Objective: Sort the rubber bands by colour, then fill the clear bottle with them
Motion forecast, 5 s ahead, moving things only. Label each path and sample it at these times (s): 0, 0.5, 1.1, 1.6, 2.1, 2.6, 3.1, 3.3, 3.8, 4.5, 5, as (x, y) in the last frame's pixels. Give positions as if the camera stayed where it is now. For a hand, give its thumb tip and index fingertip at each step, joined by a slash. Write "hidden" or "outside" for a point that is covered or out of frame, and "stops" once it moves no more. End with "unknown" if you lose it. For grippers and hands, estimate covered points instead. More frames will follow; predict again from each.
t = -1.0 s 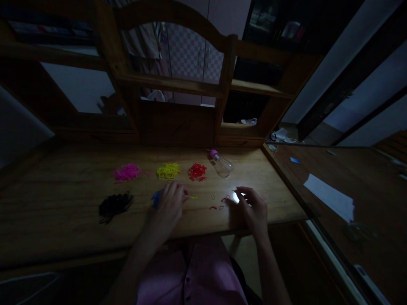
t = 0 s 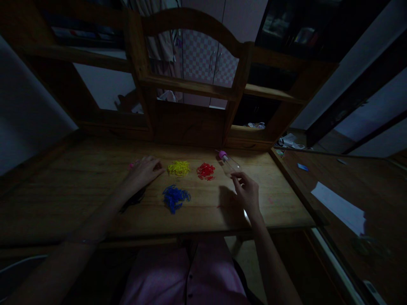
left hand: (161, 169)/(159, 168) (175, 174)/(177, 172) (231, 205)/(232, 206) (227, 191)/(224, 190) (227, 197)/(223, 194) (229, 198)/(228, 193) (194, 180)/(193, 181) (153, 167)/(153, 167) (206, 198)/(206, 194) (208, 182)/(208, 184) (209, 182)/(212, 184)
right hand: (235, 177)/(232, 177) (240, 198)/(237, 197) (245, 198)/(244, 198) (230, 196)/(230, 195) (276, 186)/(276, 185) (242, 193)/(241, 193) (237, 198)/(232, 192) (240, 198)/(236, 194) (236, 198)/(235, 200) (221, 171)/(216, 171) (224, 196)/(225, 198)

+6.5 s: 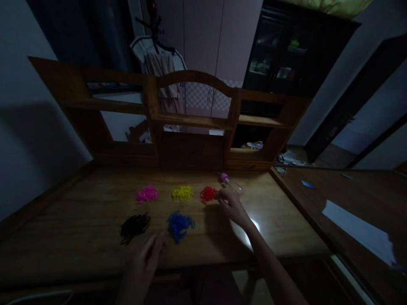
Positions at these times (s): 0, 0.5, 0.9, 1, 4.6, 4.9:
left hand: (163, 238)/(165, 240) (170, 223)/(171, 212) (161, 222)/(168, 211) (154, 224)/(162, 213) (205, 203)/(212, 193) (205, 200)/(211, 188)

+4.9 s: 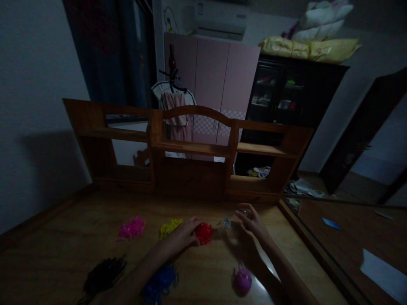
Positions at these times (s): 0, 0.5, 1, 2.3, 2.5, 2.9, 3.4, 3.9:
clear plastic bottle: (237, 221) (227, 225) (226, 227) (233, 216) (237, 212) (237, 212) (237, 213) (231, 227)
bunch of red rubber bands: (203, 233) (206, 233) (205, 233) (204, 233) (206, 237) (206, 242) (209, 244) (212, 244)
left hand: (198, 241)/(206, 225) (204, 234)/(208, 234) (202, 227)/(205, 223) (201, 216)/(204, 213) (208, 227)/(207, 217) (211, 253)/(214, 239) (208, 253)/(212, 249) (207, 245)/(208, 245)
right hand: (239, 213)/(239, 208) (231, 218)/(232, 217) (231, 218)/(231, 218) (238, 213)/(230, 217) (244, 210)/(236, 214) (244, 210)/(237, 213) (244, 209)/(239, 212) (239, 215)/(239, 218)

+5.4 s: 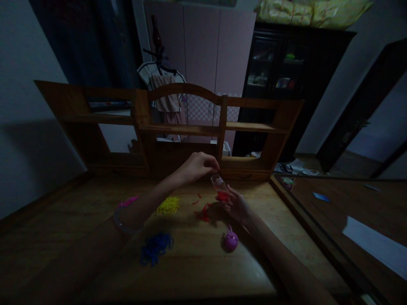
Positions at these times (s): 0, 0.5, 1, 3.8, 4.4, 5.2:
clear plastic bottle: (221, 190) (235, 183) (235, 183) hidden (232, 185) (232, 184)
bunch of red rubber bands: (223, 197) (235, 189) (235, 189) hidden (233, 191) (233, 190)
left hand: (217, 170)/(219, 169) (204, 196)/(202, 199) (201, 225)/(205, 208) (213, 171)/(213, 172) (214, 200)/(216, 203) (214, 221)/(224, 219)
right hand: (228, 186)/(222, 191) (241, 182)/(234, 183) (241, 181)/(235, 184) unknown

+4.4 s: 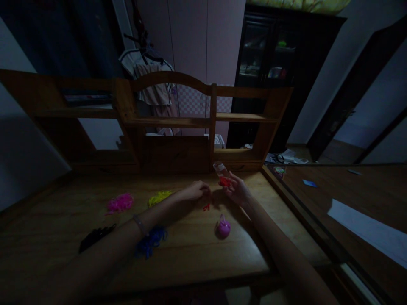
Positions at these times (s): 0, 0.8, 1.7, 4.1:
left hand: (207, 192)/(210, 194) (208, 211)/(217, 208) (199, 167)/(201, 167) (228, 188)/(232, 188)

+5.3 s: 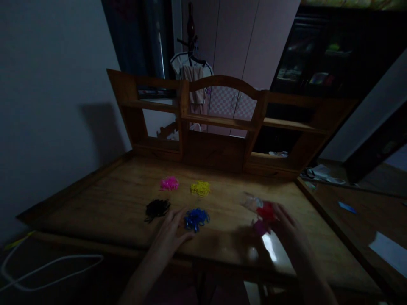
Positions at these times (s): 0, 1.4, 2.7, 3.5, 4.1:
clear plastic bottle: (259, 208) (224, 215) (230, 213) (238, 212) (245, 212)
bunch of red rubber bands: (267, 212) (226, 219) (237, 219) (238, 223) (238, 226)
bunch of blue rubber bands: (196, 219) (202, 211) (223, 207) (234, 214) (243, 221)
left hand: (190, 231)/(188, 211) (198, 207)/(205, 204) (218, 196)/(219, 195) (207, 191)/(208, 188) (203, 234)/(210, 214)
right hand: (272, 207)/(265, 206) (234, 217)/(232, 211) (240, 219)/(236, 212) unknown

